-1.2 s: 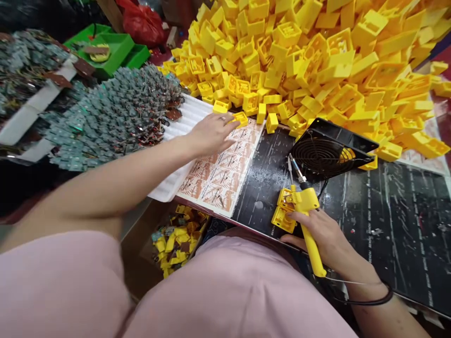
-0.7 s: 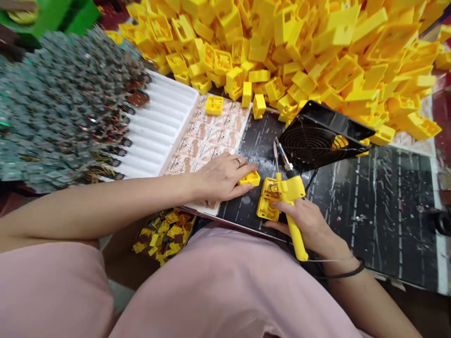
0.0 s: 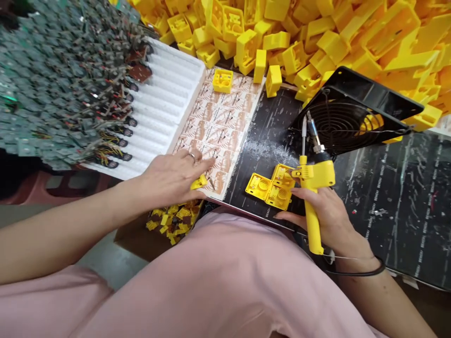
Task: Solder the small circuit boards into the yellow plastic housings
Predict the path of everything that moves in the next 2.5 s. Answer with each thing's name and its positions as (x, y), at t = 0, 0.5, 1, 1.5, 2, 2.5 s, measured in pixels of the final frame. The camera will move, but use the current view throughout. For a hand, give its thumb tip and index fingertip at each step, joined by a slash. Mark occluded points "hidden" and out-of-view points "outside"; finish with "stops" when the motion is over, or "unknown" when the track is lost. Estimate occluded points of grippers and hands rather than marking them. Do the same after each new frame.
yellow plastic housing: (199, 181) (251, 156) (264, 167) stops
yellow plastic housing: (273, 81) (273, 81) (273, 81) (273, 81) (249, 128) (246, 155)
left hand: (206, 188)/(210, 160) (245, 149)/(256, 140) (257, 138)/(259, 131) (248, 143)/(240, 130) (234, 121)/(266, 120) (246, 151)/(240, 142)
right hand: (279, 209)/(288, 192) (276, 206)/(284, 189) (278, 208)/(288, 191) (283, 204)/(292, 191) (286, 202)/(294, 192) (279, 206)/(288, 192)

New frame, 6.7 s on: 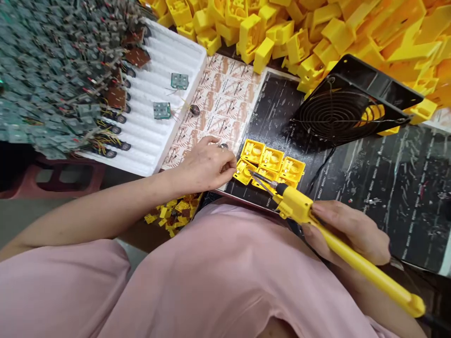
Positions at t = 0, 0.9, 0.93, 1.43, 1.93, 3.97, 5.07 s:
yellow soldering gun: (317, 223) (310, 226) (309, 225) (316, 214) (303, 229) hidden (332, 194)
small green circuit board with wires: (162, 111) (162, 111) (162, 111) (162, 111) (162, 111) (217, 171) (216, 171)
left hand: (230, 167)/(229, 171) (238, 158)/(232, 162) (238, 158)/(232, 162) (235, 159)/(236, 163) (228, 169)/(225, 173) (237, 148)/(239, 153) (240, 149)/(234, 153)
right hand: (302, 217)/(310, 205) (288, 211)/(294, 216) (290, 210)/(296, 216) (300, 207)/(322, 191) (281, 218)/(289, 223) unknown

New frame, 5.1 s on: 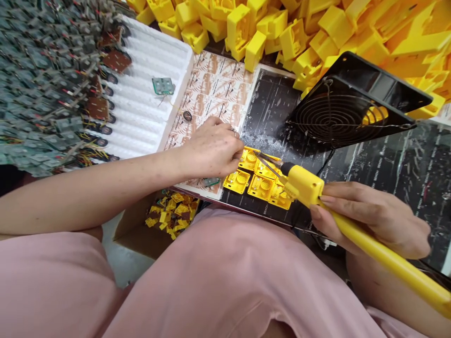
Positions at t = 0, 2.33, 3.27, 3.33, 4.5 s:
yellow soldering gun: (331, 210) (329, 199) (357, 224) (359, 226) hidden
left hand: (234, 156)/(229, 159) (161, 83)/(165, 89) (251, 159)/(246, 165) (252, 161)/(247, 167) (257, 157)/(250, 163)
right hand: (309, 205)/(311, 207) (313, 191)/(338, 174) unknown

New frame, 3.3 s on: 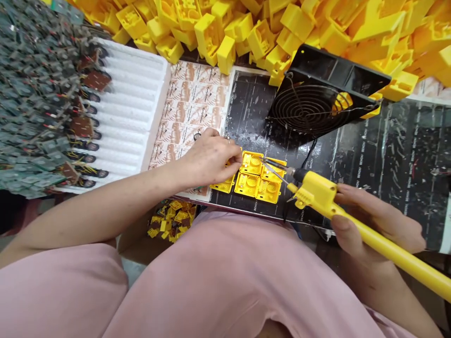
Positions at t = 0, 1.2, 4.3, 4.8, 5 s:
yellow soldering gun: (337, 211) hidden (324, 183) (355, 208) (414, 217)
left hand: (236, 160)/(233, 166) (240, 155)/(235, 162) (261, 185)/(275, 166) (252, 169)/(261, 178) (226, 173)/(228, 176)

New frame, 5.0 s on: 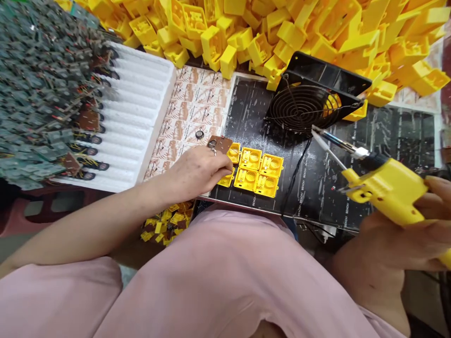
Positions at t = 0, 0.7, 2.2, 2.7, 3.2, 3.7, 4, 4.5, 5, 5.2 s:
yellow soldering gun: (398, 195) (308, 226) (318, 219) (313, 225) (319, 230) (310, 234) (308, 233) (316, 214) (324, 197) (326, 193)
left hand: (226, 167)/(227, 171) (238, 166)/(229, 173) (238, 166)/(230, 172) (239, 166)/(229, 172) (236, 174)/(230, 183) (237, 173)/(229, 180) (237, 174)/(229, 181) (236, 173)/(230, 179) (226, 144)/(227, 129) (222, 143)/(222, 137)
right hand: (411, 232)/(447, 183) (283, 211)/(293, 218) (296, 207)/(304, 192) (290, 212)/(304, 221) (299, 220)/(303, 217) (284, 221)/(292, 227) (284, 223)/(296, 229) unknown

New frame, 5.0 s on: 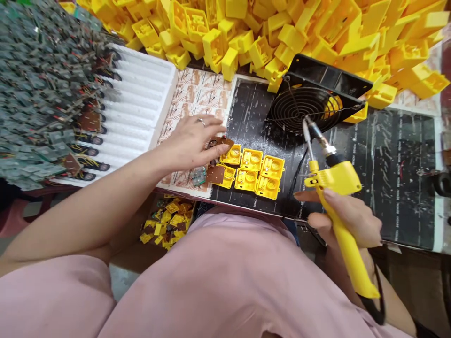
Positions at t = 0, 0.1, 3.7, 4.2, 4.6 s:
yellow soldering gun: (326, 199) (328, 194) (350, 191) (353, 178) (354, 177)
left hand: (226, 146)/(227, 130) (223, 144)/(223, 138) unknown

